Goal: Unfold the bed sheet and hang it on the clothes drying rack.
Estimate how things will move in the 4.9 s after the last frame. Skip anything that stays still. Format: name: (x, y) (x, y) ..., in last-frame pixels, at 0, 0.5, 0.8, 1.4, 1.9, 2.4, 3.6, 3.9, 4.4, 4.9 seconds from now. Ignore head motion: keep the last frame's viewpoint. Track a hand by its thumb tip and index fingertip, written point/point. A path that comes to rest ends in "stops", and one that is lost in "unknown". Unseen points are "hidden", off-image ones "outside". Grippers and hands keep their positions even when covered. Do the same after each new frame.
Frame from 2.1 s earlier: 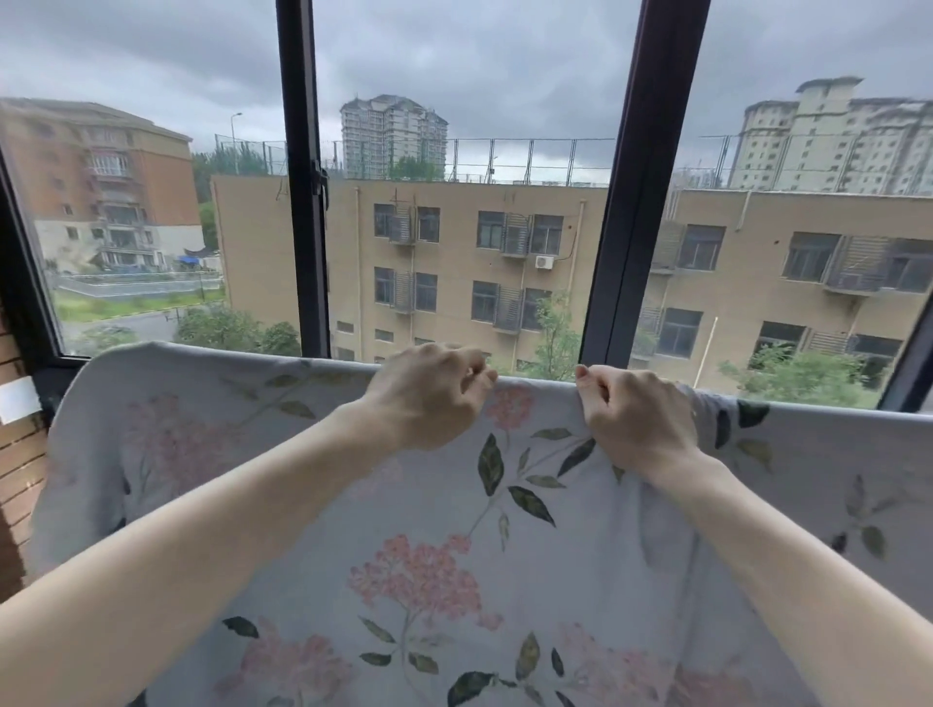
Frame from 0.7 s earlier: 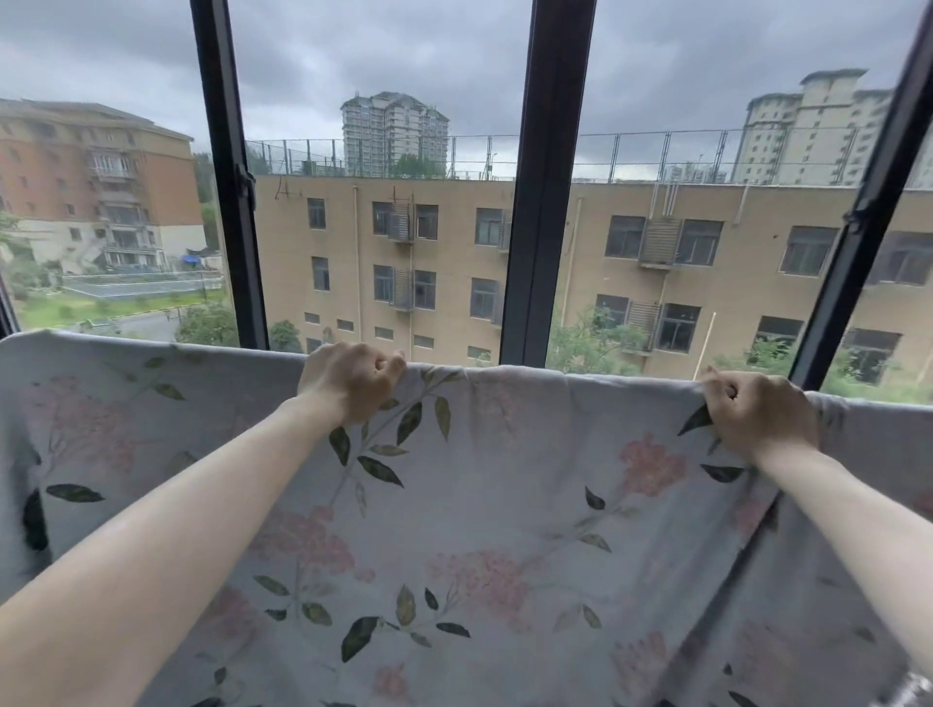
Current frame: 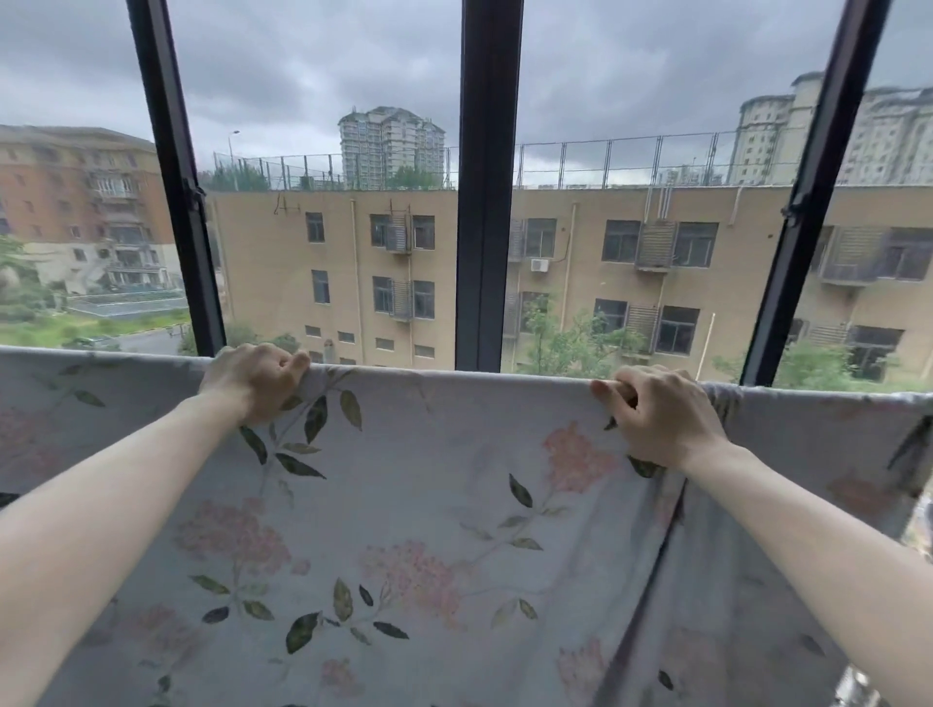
floral bed sheet: (401, 547) (555, 578) (615, 604) (614, 590) (638, 554) (658, 562) (818, 579) (837, 578) (868, 584) (796, 598)
left hand: (302, 346)/(272, 390) (655, 374)/(636, 381) (695, 374)/(672, 405) (673, 370)/(651, 403) (666, 369)/(642, 403) (667, 367)/(646, 401) (873, 369)/(854, 412) (869, 367)/(852, 406) (908, 337)/(893, 368) (885, 360)/(884, 412)
right hand: (597, 383)/(622, 408) (753, 395)/(743, 387) (859, 396)/(873, 415) outside outside outside outside outside outside outside/(919, 513)

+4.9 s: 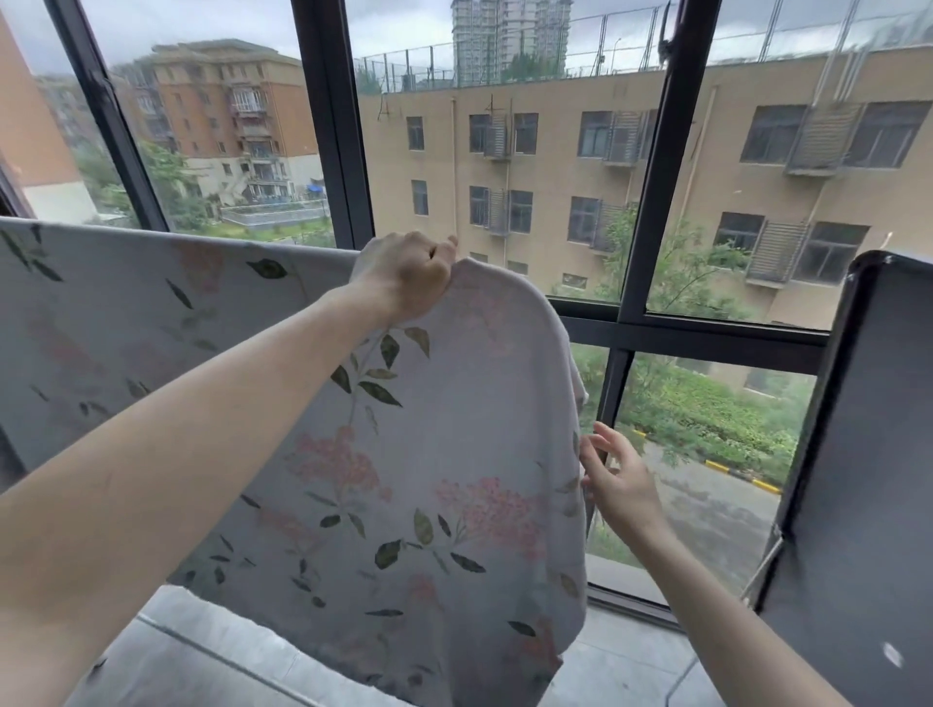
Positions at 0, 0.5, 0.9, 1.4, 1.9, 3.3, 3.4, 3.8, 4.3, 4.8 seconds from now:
floral bed sheet: (313, 452) (312, 455) (319, 457) (289, 461) (281, 446) (176, 418) stops
left hand: (452, 231)/(423, 287) (453, 233)/(422, 285) (459, 232)/(433, 290) (441, 246)/(440, 266) (342, 241)/(354, 248) outside outside outside outside outside
right hand: (581, 436)/(589, 424) (646, 377)/(631, 392) (598, 405)/(591, 421) (520, 294)/(511, 302) (533, 275)/(517, 297) (105, 299)/(112, 274) (61, 319)/(71, 291) outside outside outside

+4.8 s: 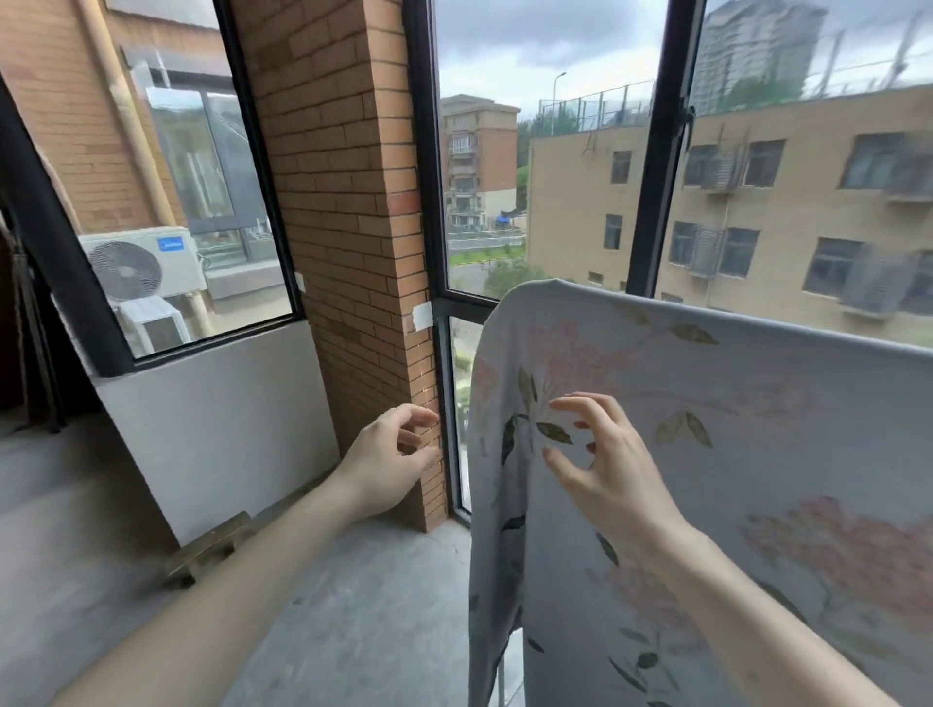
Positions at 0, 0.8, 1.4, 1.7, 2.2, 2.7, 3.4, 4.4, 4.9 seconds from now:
floral bed sheet: (736, 518) (645, 486) (545, 444) (527, 451) (511, 461) (560, 479) (505, 492) (309, 483) outside
left hand: (436, 444)/(438, 417) (474, 382)/(483, 372) (456, 296)/(461, 305) (474, 321)/(478, 326) (491, 321)/(499, 323) (491, 349)/(503, 344) (450, 376)/(446, 375) (348, 451)/(341, 432) (348, 431)/(371, 429)
right hand: (547, 445)/(549, 407) (529, 326)/(534, 291) (541, 274)/(553, 308) (531, 272)/(544, 309) (537, 301)/(563, 280) (496, 371)/(538, 335) (458, 361)/(500, 347) (342, 382)/(359, 372) (325, 349)/(328, 322)

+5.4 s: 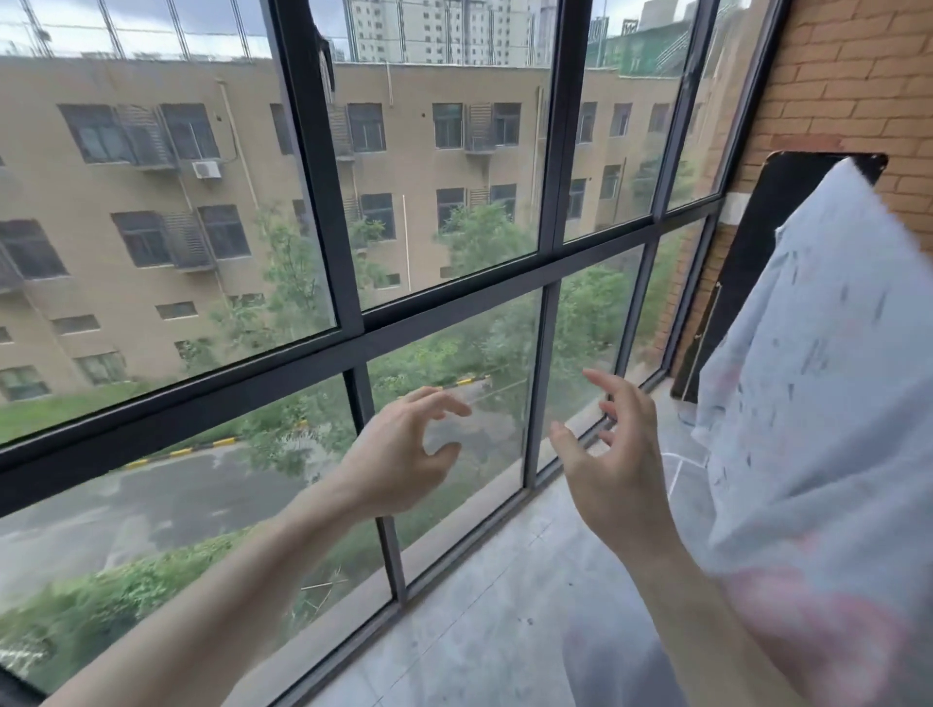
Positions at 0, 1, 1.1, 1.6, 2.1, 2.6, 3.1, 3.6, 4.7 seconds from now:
floral bed sheet: (809, 452) (809, 452) (809, 452) (809, 452) (809, 452) (809, 452) (809, 452) (784, 224) (787, 233)
left hand: (460, 442)/(474, 414) (545, 328)/(560, 319) (557, 324)/(571, 316) (599, 312)/(609, 308) (640, 314)/(650, 313) (704, 261)/(712, 257) (765, 211)/(774, 201) (803, 195)/(797, 197) (815, 197)/(823, 187)
right hand: (559, 424)/(583, 372) (615, 347)/(647, 332) (621, 345)/(651, 331) (654, 332)/(680, 324) (671, 336)/(692, 333) (728, 274)/(750, 267) (778, 193)/(791, 181) (836, 163)/(841, 168) (853, 158)/(858, 170)

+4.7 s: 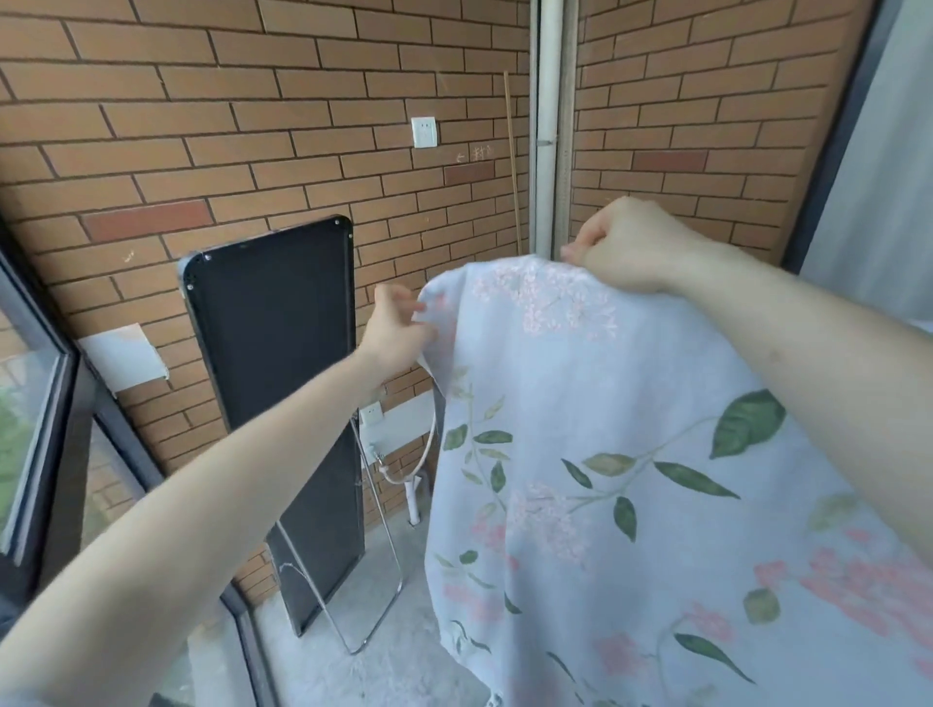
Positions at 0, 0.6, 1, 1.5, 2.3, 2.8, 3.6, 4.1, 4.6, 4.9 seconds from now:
floral bed sheet: (685, 496) (708, 510) (712, 518) (713, 507) (674, 504) (668, 486) (689, 513) (689, 513) (725, 524) (738, 529)
left hand: (429, 327)/(412, 302) (451, 405)/(449, 408) (452, 410)/(448, 405) (422, 387)/(431, 389) (430, 365)/(424, 376) (366, 260)/(378, 255) (439, 341)/(443, 342) (509, 481)/(498, 485) (510, 500)/(493, 518) (480, 500)/(465, 516)
right hand: (562, 245)/(580, 268) (544, 271)/(550, 277) (543, 271)/(551, 280) (543, 270)/(551, 278) (538, 265)/(552, 277) (540, 270)/(561, 289) (569, 291)/(557, 274) (591, 597)/(608, 560) (625, 667)/(653, 649) (644, 689)/(673, 672)

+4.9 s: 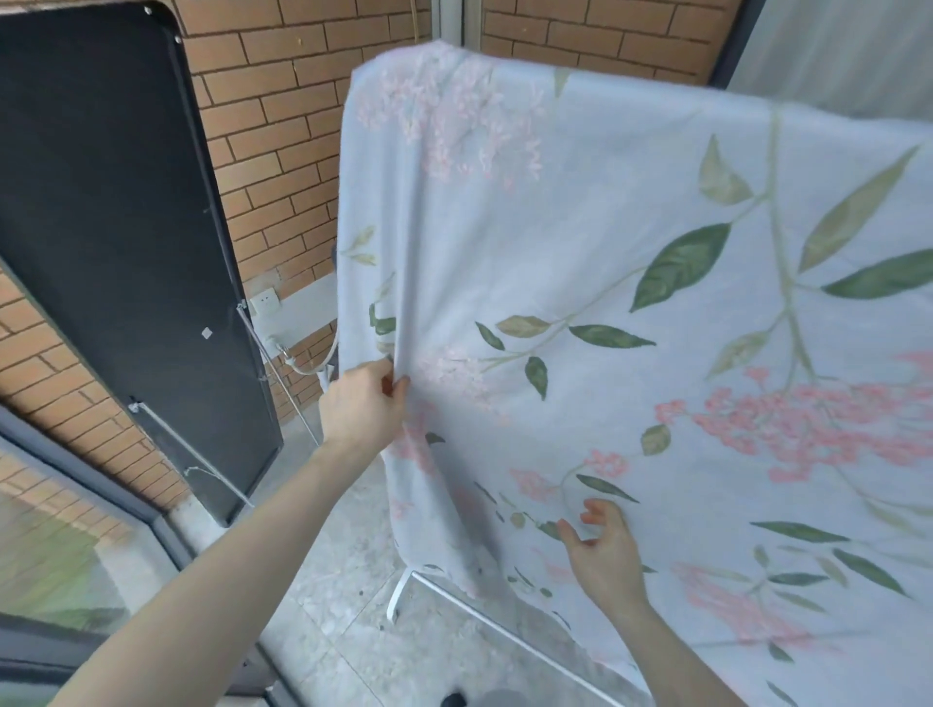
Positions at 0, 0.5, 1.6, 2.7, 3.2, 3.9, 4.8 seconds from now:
floral bed sheet: (671, 379) (708, 377) (708, 377) (708, 377) (708, 377) (708, 377) outside
left hand: (399, 380)/(383, 399) (515, 458)/(487, 448) (784, 517)/(747, 480) (523, 608)/(510, 593) (495, 575)/(478, 559) (830, 649)/(814, 605) outside
right hand: (558, 522)/(582, 504) (622, 556)/(649, 566) (722, 546)/(743, 547) (675, 628)/(683, 606) (620, 610)/(631, 588) outside outside

